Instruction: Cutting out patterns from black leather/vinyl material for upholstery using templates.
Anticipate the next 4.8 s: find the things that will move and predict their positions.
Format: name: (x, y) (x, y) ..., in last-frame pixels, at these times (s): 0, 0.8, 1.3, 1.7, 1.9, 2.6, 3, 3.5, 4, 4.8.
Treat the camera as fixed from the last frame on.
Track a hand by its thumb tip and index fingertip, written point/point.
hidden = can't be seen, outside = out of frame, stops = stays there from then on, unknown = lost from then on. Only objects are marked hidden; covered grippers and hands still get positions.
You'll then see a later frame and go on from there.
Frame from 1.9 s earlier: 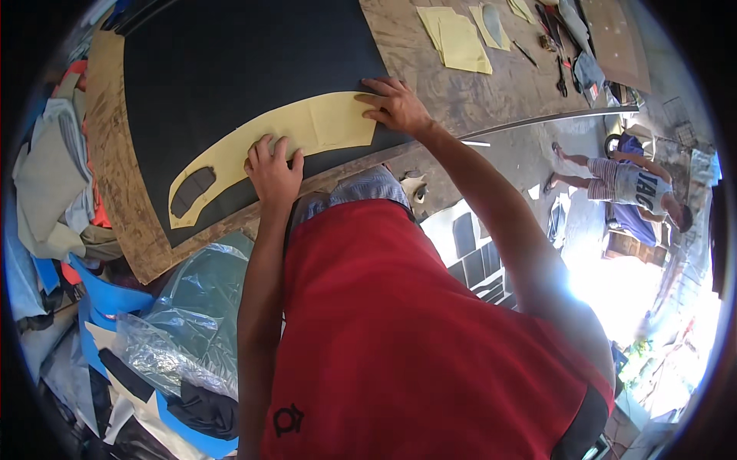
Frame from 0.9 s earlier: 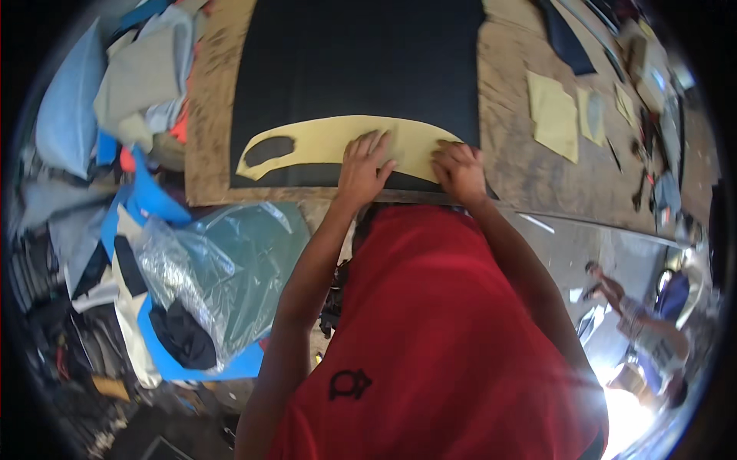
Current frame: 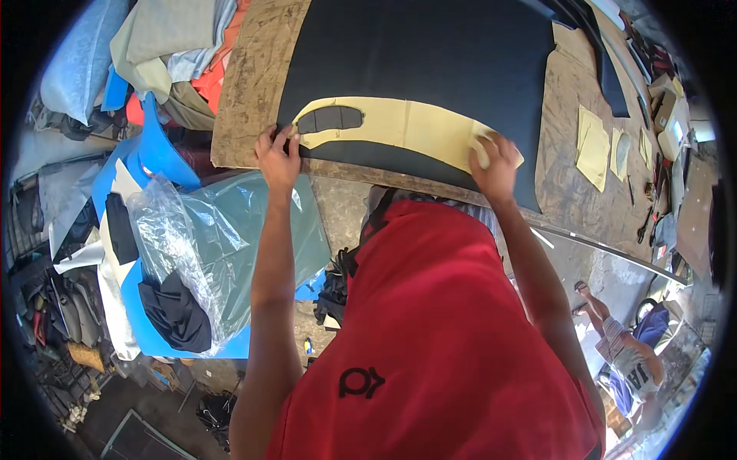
long curved yellow paper template: (403, 123) (407, 114) (407, 113) (415, 119) (402, 123) (438, 124) (418, 127) stops
grey brake pad weight: hidden hidden hidden hidden hidden hidden (661, 123) (643, 107) (647, 114) (484, 137)
left hand: (299, 136)/(288, 125) (320, 145)/(301, 136) (319, 142)/(299, 134) (316, 144)/(297, 133) (350, 137)/(343, 120) (462, 167)/(466, 147) (455, 177)/(465, 149) (431, 185)/(438, 155) (444, 193)/(443, 161) (466, 191)/(456, 171)
right hand: (473, 152)/(479, 138) (343, 130)/(328, 113) (340, 128)/(323, 113) (346, 127)/(333, 111) (418, 138)/(413, 127) (506, 170)/(510, 159) (588, 153)/(590, 146) (633, 113)/(634, 113) (639, 115)/(637, 120) (477, 161)/(477, 141)

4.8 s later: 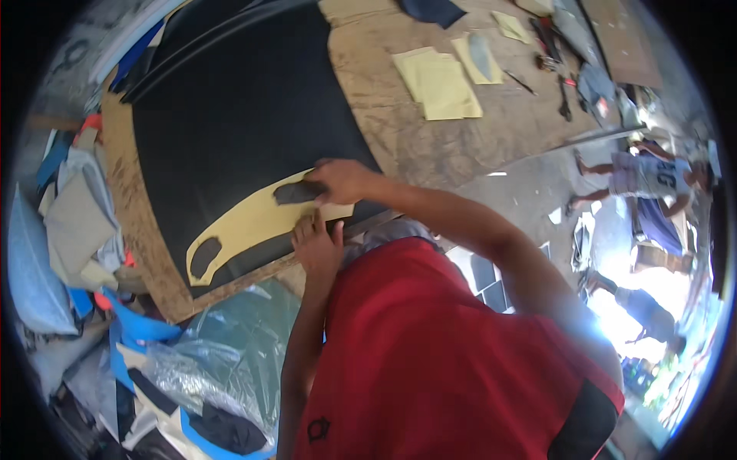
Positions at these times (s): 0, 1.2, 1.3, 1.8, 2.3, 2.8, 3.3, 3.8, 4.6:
grey brake pad weight: (298, 192) (323, 196) (321, 202) (331, 189) (334, 195) stops
large black scissors: (563, 100) (570, 105) (565, 100) (572, 124) (399, 248) (362, 250) (361, 251) (360, 249) (364, 238)
left hand: (339, 228)/(320, 218) (315, 216)/(319, 188) (316, 223)/(318, 195) (327, 210)/(337, 181) (332, 203)/(351, 182) (338, 202)/(353, 181) unknown
right hand: (324, 201)/(316, 183) (561, 112)/(562, 107) (560, 114)/(562, 111) (569, 128)/(565, 125) (408, 285)/(403, 257) (357, 284)/(365, 255) (353, 280)/(363, 252) (351, 279)/(362, 252) (356, 265)/(366, 240)

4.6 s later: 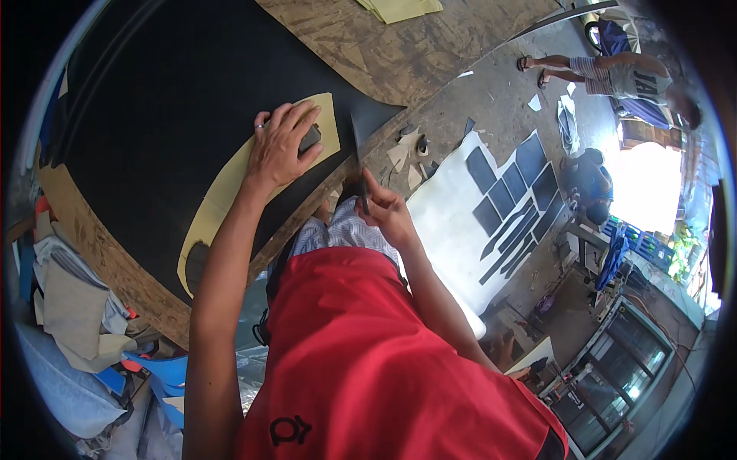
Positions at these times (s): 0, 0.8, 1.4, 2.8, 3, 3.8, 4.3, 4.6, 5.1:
large black scissors: (360, 172) (353, 148) (425, 119) (392, 133) (392, 134) (379, 137) (353, 151) (349, 154) (326, 164)
left hand: (316, 144)/(319, 109) (318, 147)/(316, 110) (364, 137)/(367, 109) (347, 161)/(351, 159) (346, 161)/(351, 160) (350, 160)/(353, 157) (358, 162)/(357, 157) (361, 159)/(360, 156) (366, 156)/(367, 154)
right hand: (363, 206)/(363, 175) (355, 178)/(359, 149) (415, 164)/(420, 122) (425, 131)/(393, 129) (425, 133)/(392, 130) (414, 132)/(381, 132) (391, 139)/(357, 141) (382, 142)/(350, 145) (363, 149)/(332, 154)

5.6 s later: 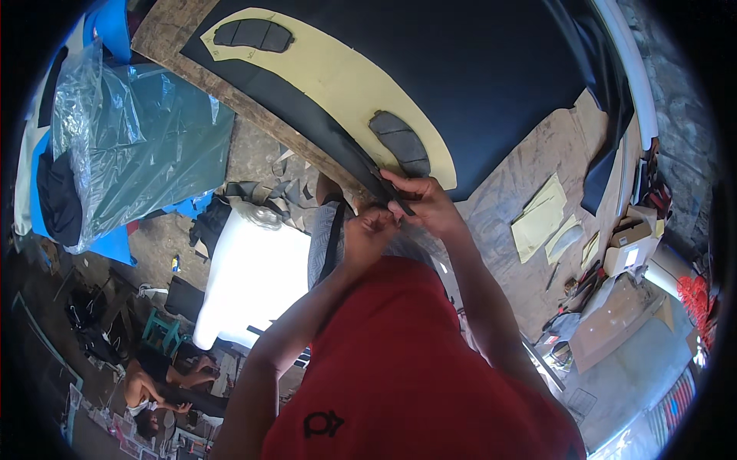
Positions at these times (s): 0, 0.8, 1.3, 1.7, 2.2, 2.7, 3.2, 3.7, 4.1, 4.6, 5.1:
large black scissors: (373, 171) (352, 145) (335, 124) (318, 110) (303, 97) (289, 80) (274, 69) (239, 86) (438, 211) (516, 299) (515, 281)
black leather offcut strip: hidden (330, 144) (343, 155) (334, 148) (327, 141) (322, 137) (312, 131) (327, 154) (347, 182) (332, 182) (332, 182)
left hand: (393, 224)/(394, 222) (395, 229)/(395, 227) (396, 230)/(396, 228) (396, 231)/(396, 228) (395, 233)/(392, 232) (396, 232)/(393, 233) (398, 230)/(396, 231) (386, 239)/(384, 236) (409, 267)/(391, 261) (493, 311)/(484, 299) (583, 284)/(584, 278)
right hand: (394, 205)/(382, 174) (370, 180)/(359, 147) (351, 158)/(341, 127) (334, 141)/(323, 109) (324, 126)/(311, 97) (318, 104)/(298, 80) (307, 84)/(282, 68) (287, 101)/(245, 88) (457, 248)/(440, 213) (507, 319)/(515, 300) (501, 304)/(511, 288)

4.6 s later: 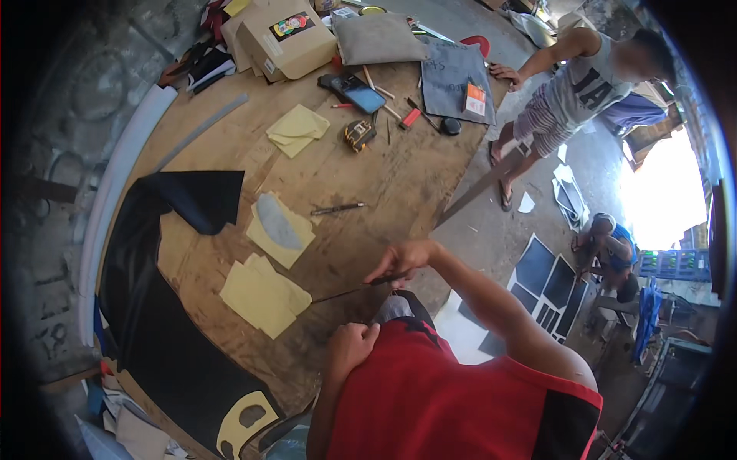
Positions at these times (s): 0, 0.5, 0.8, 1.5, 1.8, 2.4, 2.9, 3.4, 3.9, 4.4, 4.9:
large black scissors: (363, 287) (365, 256) stops
left hand: (374, 327)/(359, 340) (333, 142)/(330, 136) (330, 81)/(328, 82) (341, 109)/(338, 99) (379, 119)/(379, 113) (399, 122)/(385, 109) (397, 124)/(378, 109) (398, 124)/(379, 108) (396, 125)/(380, 103) stops
right hand: (399, 285)/(368, 285) (401, 264)/(376, 258) stops

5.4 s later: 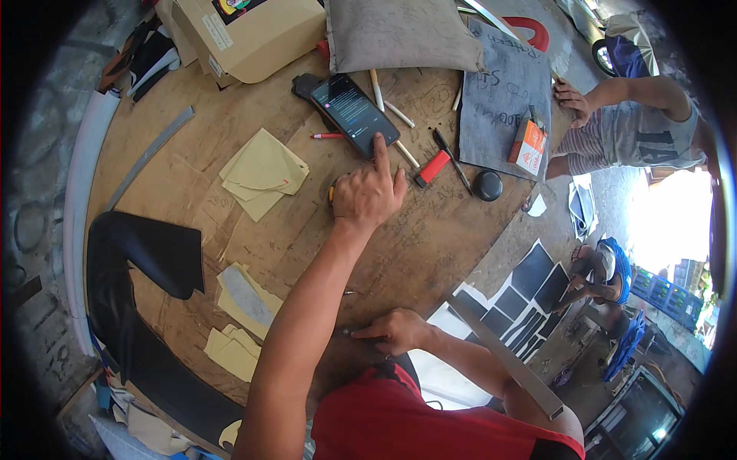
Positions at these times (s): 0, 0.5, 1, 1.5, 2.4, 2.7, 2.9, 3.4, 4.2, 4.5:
large black scissors: (348, 333) (348, 332) (349, 330) (369, 321) (302, 409) (302, 430) (299, 432) (271, 453) (262, 444) (261, 444)
black leather offcut strip: hidden hidden hidden hidden (275, 436) (285, 431) (300, 435) hidden hidden hidden
left hand: (395, 171)/(373, 133) (395, 169)/(373, 132) (398, 176)/(379, 136) (334, 339)/(311, 314) (280, 439)/(269, 439) (284, 431)/(279, 431) (297, 438)/(291, 437) (247, 459)/(245, 457) (242, 449)/(239, 450) (242, 450)/(239, 450)
right hand: (382, 344)/(358, 335) (382, 342)/(358, 336) (381, 343)/(357, 333) (390, 328)/(364, 319) (323, 425)/(306, 401) (325, 441)/(302, 428) (322, 442)/(298, 433) (282, 457)/(271, 452) (272, 450)/(262, 443) (272, 450)/(262, 444)

